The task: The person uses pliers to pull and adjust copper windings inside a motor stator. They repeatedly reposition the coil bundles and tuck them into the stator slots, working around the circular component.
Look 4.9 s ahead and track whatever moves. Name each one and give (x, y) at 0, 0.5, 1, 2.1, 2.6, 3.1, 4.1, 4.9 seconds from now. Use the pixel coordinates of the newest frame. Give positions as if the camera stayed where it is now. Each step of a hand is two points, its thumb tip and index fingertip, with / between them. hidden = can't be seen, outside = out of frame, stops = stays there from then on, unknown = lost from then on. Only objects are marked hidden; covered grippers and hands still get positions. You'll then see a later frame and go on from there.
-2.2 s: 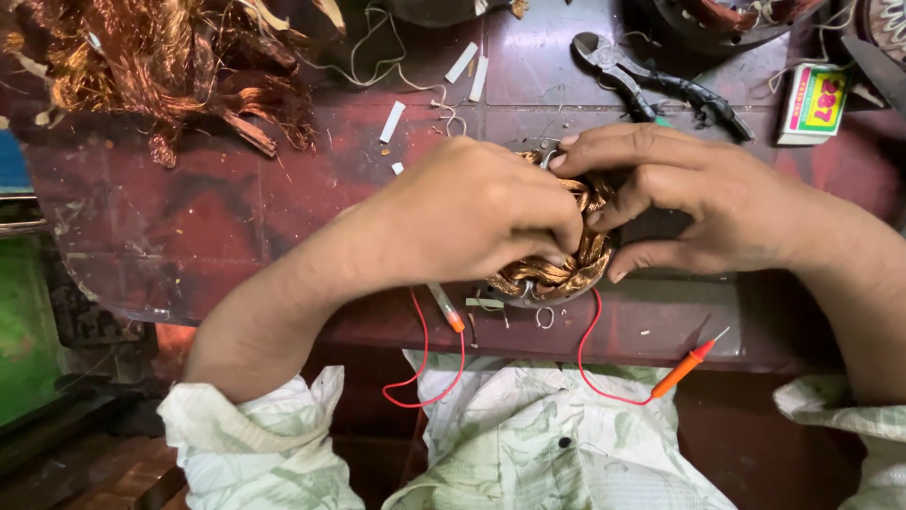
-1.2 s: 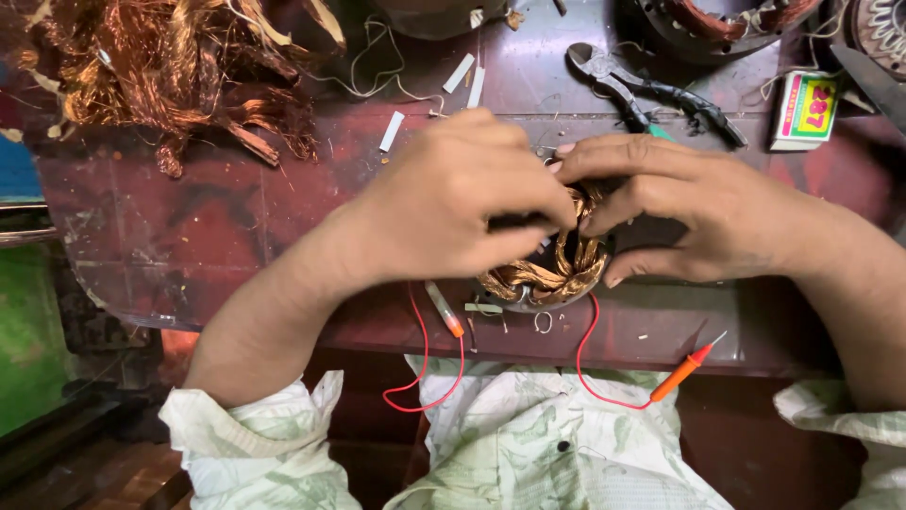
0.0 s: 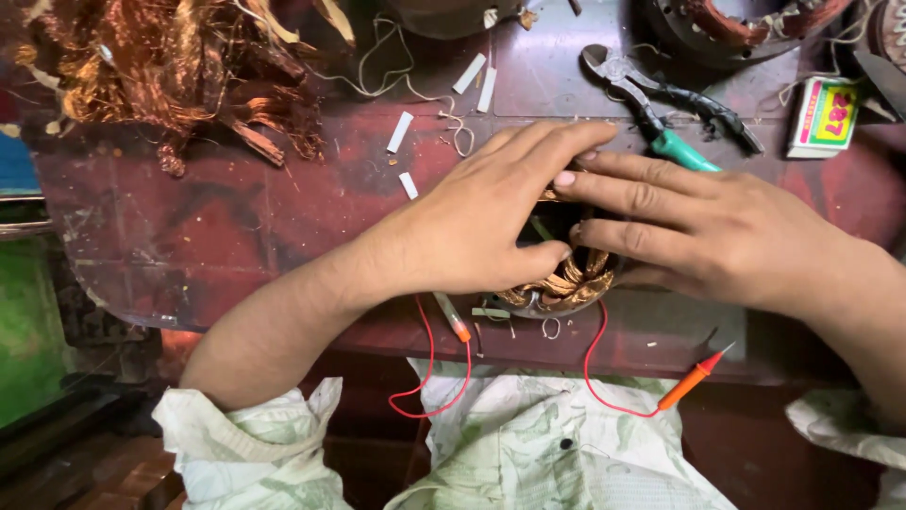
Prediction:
left hand: (558, 249)/(603, 119) (555, 237)/(577, 184) (555, 342)/(563, 251) (569, 270)/(564, 220) (545, 239)/(556, 213) (550, 244)/(560, 224) (581, 123)/(561, 114) (576, 123)/(561, 122)
right hand: (614, 275)/(583, 226) (625, 275)/(601, 203) (627, 270)/(601, 189) (632, 270)/(602, 201) (629, 271)/(599, 199) (647, 231)/(606, 197) (578, 310)/(601, 251) (588, 266)/(621, 260)

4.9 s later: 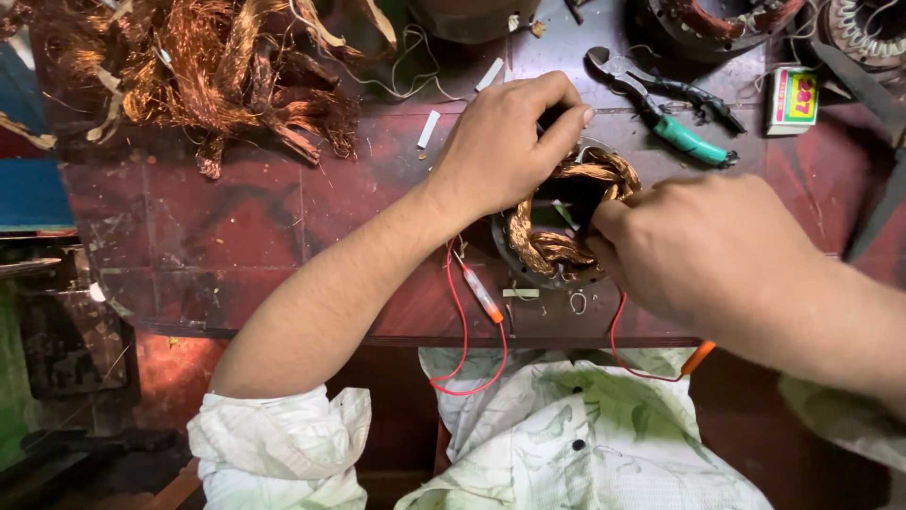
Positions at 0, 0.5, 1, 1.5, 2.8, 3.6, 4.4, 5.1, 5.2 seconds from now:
green and black handled cutting pliers: (657, 101) (657, 101) (657, 101) (650, 94) (682, 205) (672, 213) (728, 153) (751, 141) (745, 140)
left hand: (586, 112)/(570, 115) (595, 117)/(578, 105) (585, 245)/(585, 221) (582, 233)/(590, 213) (579, 239)/(560, 222) (591, 233)/(574, 218) (602, 259)/(570, 218) (567, 165)/(587, 94) (559, 210)/(576, 156)
right hand: (602, 243)/(631, 235) (639, 191)/(650, 181) (753, 165)/(780, 151) (657, 141)/(689, 106) (734, 227)/(741, 199) (744, 234)/(719, 204) (719, 168)/(734, 155) (724, 160)/(709, 146) (725, 164)/(707, 139)

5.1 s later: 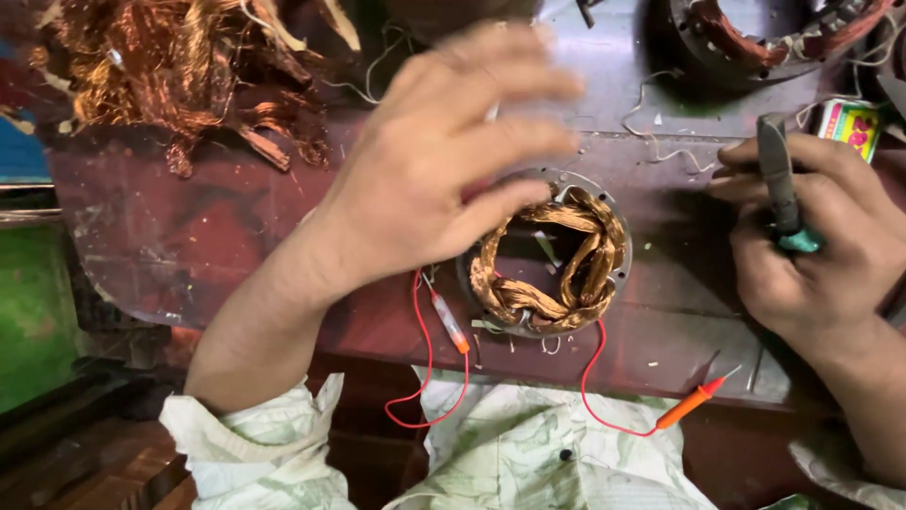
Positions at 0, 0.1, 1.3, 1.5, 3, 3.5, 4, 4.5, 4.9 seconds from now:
green and black handled cutting pliers: (783, 191) (775, 190) (727, 176) (727, 177) (675, 166) (647, 162) stops
left hand: (544, 206)/(566, 133) (537, 249)/(559, 193) (518, 206)/(522, 188) (535, 221)/(539, 194) (534, 216)/(536, 188) (540, 216)/(545, 198) (540, 207)/(541, 177) (534, 204)/(539, 179) (536, 219)/(553, 179)
right hand: (754, 200)/(737, 183) (754, 206)/(735, 176) (736, 214)/(711, 177) (738, 213)/(710, 176) (672, 211)/(697, 168) (587, 234)/(592, 213) (581, 228)/(563, 211) (586, 250)/(560, 215) (689, 146)/(708, 175)

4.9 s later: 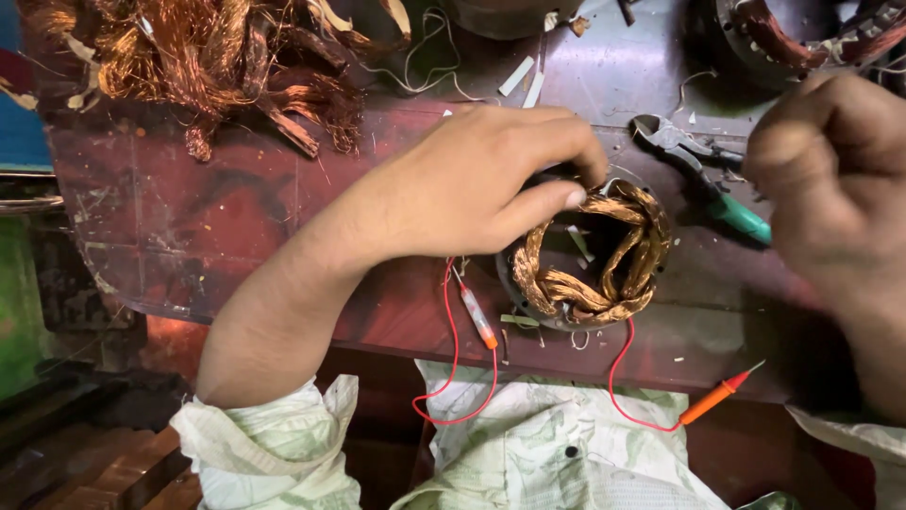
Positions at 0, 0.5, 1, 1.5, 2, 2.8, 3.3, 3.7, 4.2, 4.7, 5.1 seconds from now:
motor stator with copper windings: (586, 249) (590, 245) (640, 191) (632, 178) (629, 180) (618, 179) (615, 182) (618, 184) (612, 180) (627, 177) (613, 180)
green and black handled cutting pliers: (704, 167) (704, 167) (704, 167) (748, 171) (746, 147) (732, 119) (722, 120) (723, 120) (720, 126) (715, 112) (712, 113)
left hand: (571, 213)/(590, 173) (501, 305)/(549, 231) (589, 312)/(579, 219) (610, 279)/(590, 220) (591, 221)/(671, 159) (607, 224)/(620, 204) (616, 231)/(619, 201) (611, 200)/(641, 158) (610, 223)/(649, 179) (656, 220)/(670, 182) (615, 284)/(602, 237)
right hand: (728, 143)/(742, 172) (727, 176)/(764, 200) (743, 183)/(784, 126) (718, 234)/(762, 150) (740, 193)/(779, 141) (705, 201)/(757, 159) (694, 205)/(751, 158) (697, 203)/(753, 156) (708, 195)/(753, 151) (681, 198)/(744, 148) (678, 204)/(739, 148)

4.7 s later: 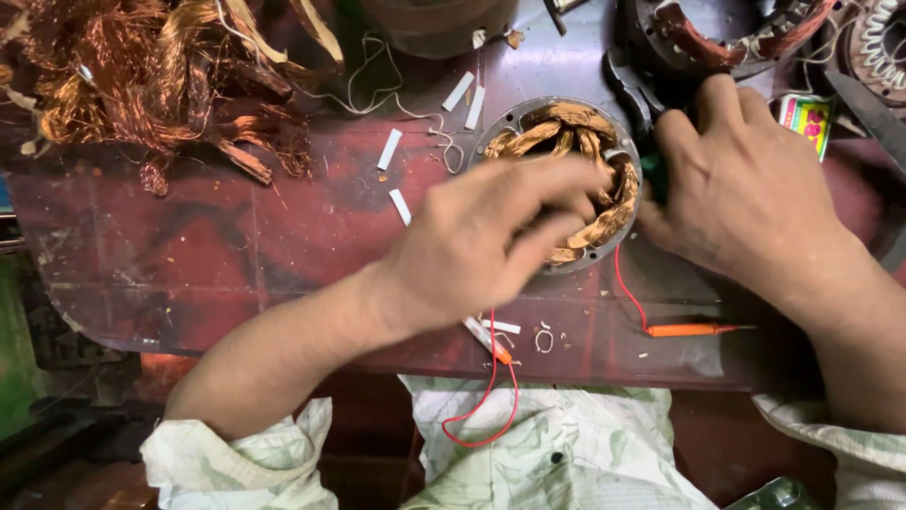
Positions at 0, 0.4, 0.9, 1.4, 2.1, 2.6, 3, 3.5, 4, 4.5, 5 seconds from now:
left hand: (591, 222)/(598, 185) (570, 284)/(553, 240) (577, 269)/(575, 233) (545, 240)/(568, 223) (558, 225)/(549, 221) (567, 232)/(554, 227) (560, 223)/(568, 192) (543, 223)/(570, 182) (535, 222)/(600, 176) (549, 231)/(600, 184) (533, 238)/(597, 198)
right hand: (634, 196)/(686, 144) (632, 201)/(682, 145) (634, 204)/(680, 143) (634, 204)/(681, 148) (634, 201)/(681, 145) (635, 203)/(684, 145) (636, 200)/(684, 149) (680, 182)/(729, 170) (612, 268)/(583, 242) (590, 252)/(606, 232) (596, 239)/(606, 232)

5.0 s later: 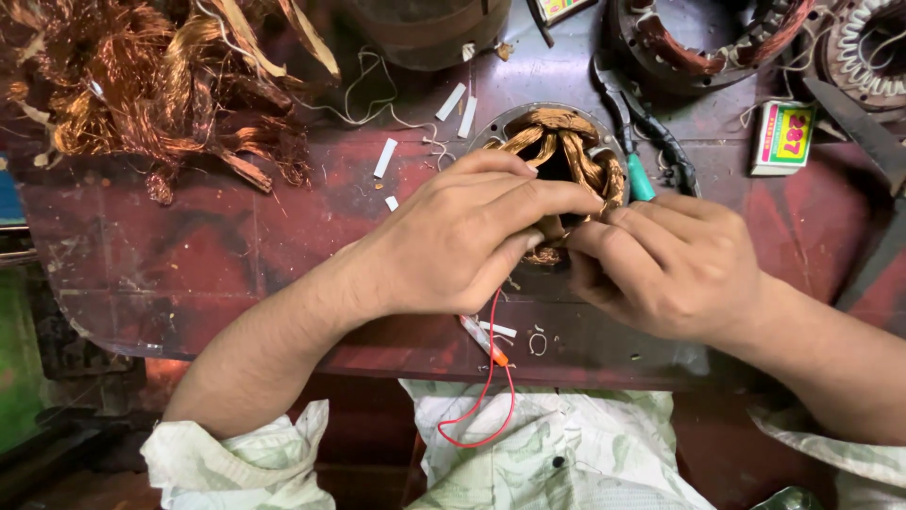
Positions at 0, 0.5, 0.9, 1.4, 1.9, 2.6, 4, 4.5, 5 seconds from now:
left hand: (521, 239)/(581, 199) (545, 255)/(585, 186) (541, 238)/(595, 165) (553, 241)/(596, 164) (550, 240)/(594, 168) (551, 237)/(594, 154) (560, 203)/(572, 178) (525, 295)/(543, 264) (513, 299)/(530, 225)
right hand: (584, 240)/(593, 233) (591, 242)/(616, 239) (584, 244)/(596, 222) (606, 248)/(601, 226) (580, 248)/(582, 238) (596, 236)/(594, 228) (617, 222)/(606, 207) (617, 234)/(595, 209) (600, 259)/(597, 210)

